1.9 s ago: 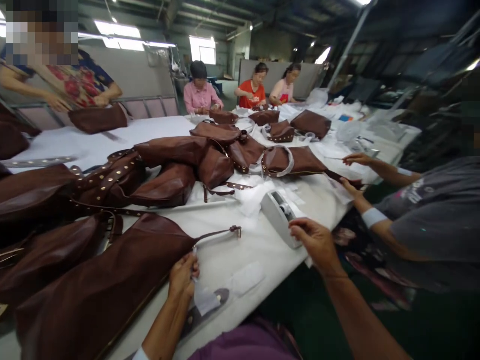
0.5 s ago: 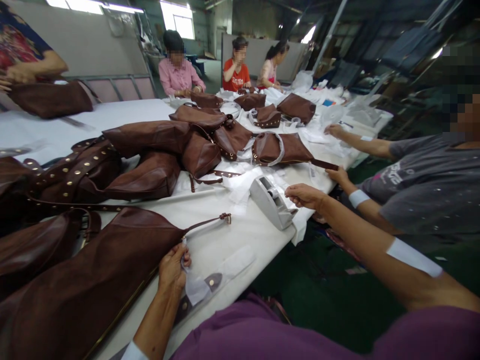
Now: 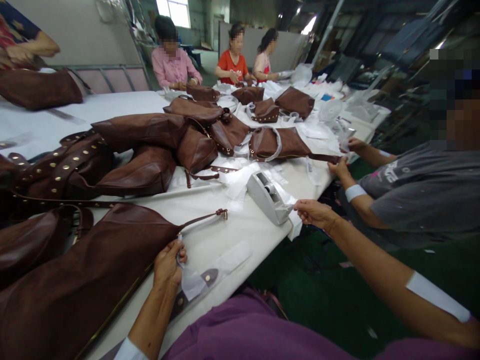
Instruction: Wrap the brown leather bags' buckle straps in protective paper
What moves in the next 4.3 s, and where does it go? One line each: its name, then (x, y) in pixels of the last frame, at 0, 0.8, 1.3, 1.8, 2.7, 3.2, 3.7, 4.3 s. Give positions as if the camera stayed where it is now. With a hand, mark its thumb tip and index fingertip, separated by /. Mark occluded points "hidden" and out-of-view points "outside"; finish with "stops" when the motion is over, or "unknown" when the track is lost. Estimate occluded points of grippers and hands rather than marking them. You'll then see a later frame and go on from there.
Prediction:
brown leather bag with buckle strap: (94, 278) (93, 289) (108, 272) stops
small white protective paper wrap: (191, 282) (193, 281) (193, 287) (195, 289) (189, 286) (181, 271) (174, 257) (210, 254)
strip of clear tape: (289, 203) (282, 241) (176, 252) (179, 250) (174, 249) hidden hidden hidden
left hand: (186, 242)/(179, 243) (184, 240)/(179, 244) (180, 246)/(180, 250) (181, 247)/(180, 250) (177, 251)/(173, 256) unknown
right hand: (293, 209)/(297, 209) (279, 241)/(284, 245) (176, 253)/(183, 254) (180, 250)/(185, 250) (179, 248)/(187, 249) unknown

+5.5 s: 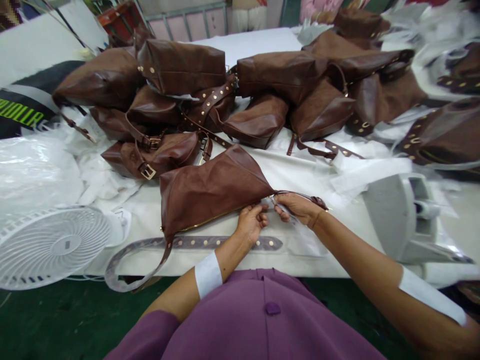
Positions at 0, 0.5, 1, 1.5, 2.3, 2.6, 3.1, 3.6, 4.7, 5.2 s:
small white protective paper wrap: (299, 232) (302, 233) (307, 236) (299, 240) (294, 247) (289, 244) (284, 243) (285, 242) (288, 247) (289, 244)
left hand: (266, 207)/(261, 206) (273, 206)/(267, 207) (262, 214)/(267, 214) (266, 202)/(263, 205) (267, 222)/(259, 225) (265, 221)/(256, 225) (266, 216)/(262, 206) (274, 209)/(276, 208) (267, 209)/(265, 213) (269, 210)/(268, 213)
right hand: (272, 202)/(274, 206) (273, 204)/(275, 208) (277, 205)/(281, 209) (279, 205)/(281, 208) (277, 209)/(277, 210) (276, 207)/(276, 207) (276, 205)/(279, 208) (277, 207)/(278, 210) (278, 209)/(280, 212) (281, 210)/(283, 210)

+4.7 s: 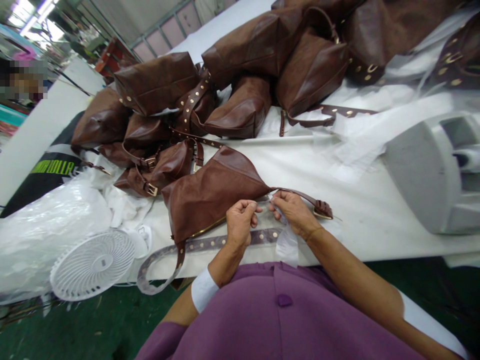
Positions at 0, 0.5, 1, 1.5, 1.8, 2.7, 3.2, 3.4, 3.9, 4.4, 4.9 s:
small white protective paper wrap: (287, 238) (285, 236) (289, 236) (281, 234) (278, 208) (278, 213) (280, 215) (285, 214) (281, 222) (282, 222) (280, 211)
left hand: (256, 203)/(256, 207) (257, 204)/(258, 206) (252, 214)/(258, 215) (276, 187)/(273, 191) (286, 187)/(286, 189) unknown
right hand: (270, 199)/(274, 203) (272, 200)/(276, 200) (271, 200)/(274, 201) (274, 205)/(274, 209) (280, 208)/(278, 212) (277, 216)/(278, 218) (282, 215)/(282, 217) (284, 212)/(284, 214) (282, 211)/(281, 212) (280, 210)/(280, 211) (280, 212)/(278, 214)

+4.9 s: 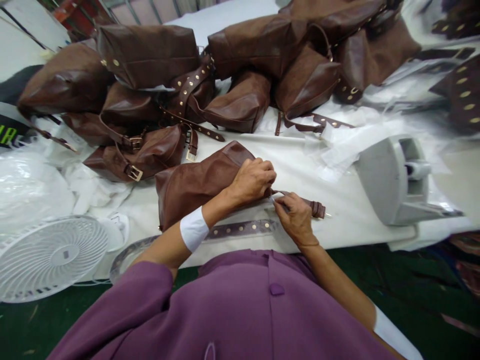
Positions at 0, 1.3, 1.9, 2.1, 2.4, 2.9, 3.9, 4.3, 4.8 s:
small white protective paper wrap: (276, 202) (290, 235) (283, 246) (283, 245) (283, 244) (281, 236) (282, 218) (283, 216) (283, 241)
left hand: (270, 184)/(270, 187) (338, 181)/(357, 179) (271, 223)/(274, 218) (271, 216)/(274, 217) (276, 218)/(273, 218) (277, 219)/(278, 219) unknown
right hand: (276, 203)/(273, 205) (283, 215)/(284, 218) (278, 217)/(284, 218) (280, 217)/(285, 218) (281, 216)/(285, 219) (286, 213)/(287, 216) (291, 218)/(289, 227) (288, 219)/(284, 220) (284, 221)/(289, 224)

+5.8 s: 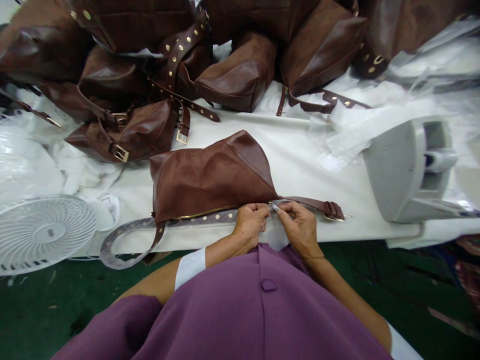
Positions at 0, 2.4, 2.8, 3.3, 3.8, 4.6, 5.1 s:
brown leather bag with buckle strap: (211, 178) (213, 174) (218, 183) (211, 168) (214, 152) (187, 134) (193, 131)
small white protective paper wrap: (274, 230) (292, 178) (295, 170) (301, 154) (310, 127) (303, 119) (276, 126)
left hand: (272, 209)/(267, 213) (166, 177)/(164, 167) (188, 195)/(190, 186) (181, 192)/(181, 185) (173, 185)/(177, 180) (143, 182)/(147, 163) (143, 178)/(140, 164)
right hand: (279, 210)/(278, 212) (321, 194)/(336, 182) (308, 208)/(305, 211) (353, 186)/(336, 184) (337, 119)/(308, 105) (308, 142)/(303, 139) (334, 124)/(322, 116)

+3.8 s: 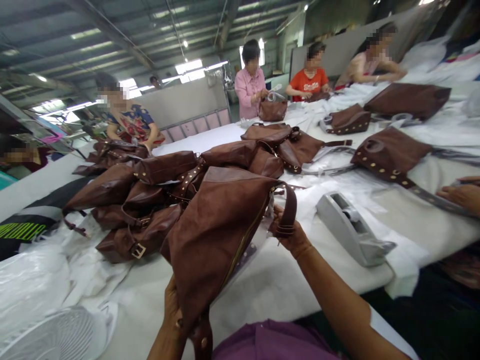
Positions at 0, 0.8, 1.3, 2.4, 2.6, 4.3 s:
brown leather bag with buckle strap: (217, 235) (191, 229) (195, 227) (192, 226) (193, 229) hidden
small white protective paper wrap: (269, 212) (265, 207) (253, 212) (253, 201) (252, 204) hidden
left hand: (188, 268)/(193, 262) (168, 269)/(172, 252) (169, 265)/(170, 253) (166, 263)/(166, 252) (166, 262)/(168, 250) (203, 221)/(197, 210)
right hand: (274, 210)/(263, 203) (271, 219)/(269, 217) (280, 208)/(274, 204) (251, 206)/(247, 199) (252, 212)/(248, 203) unknown

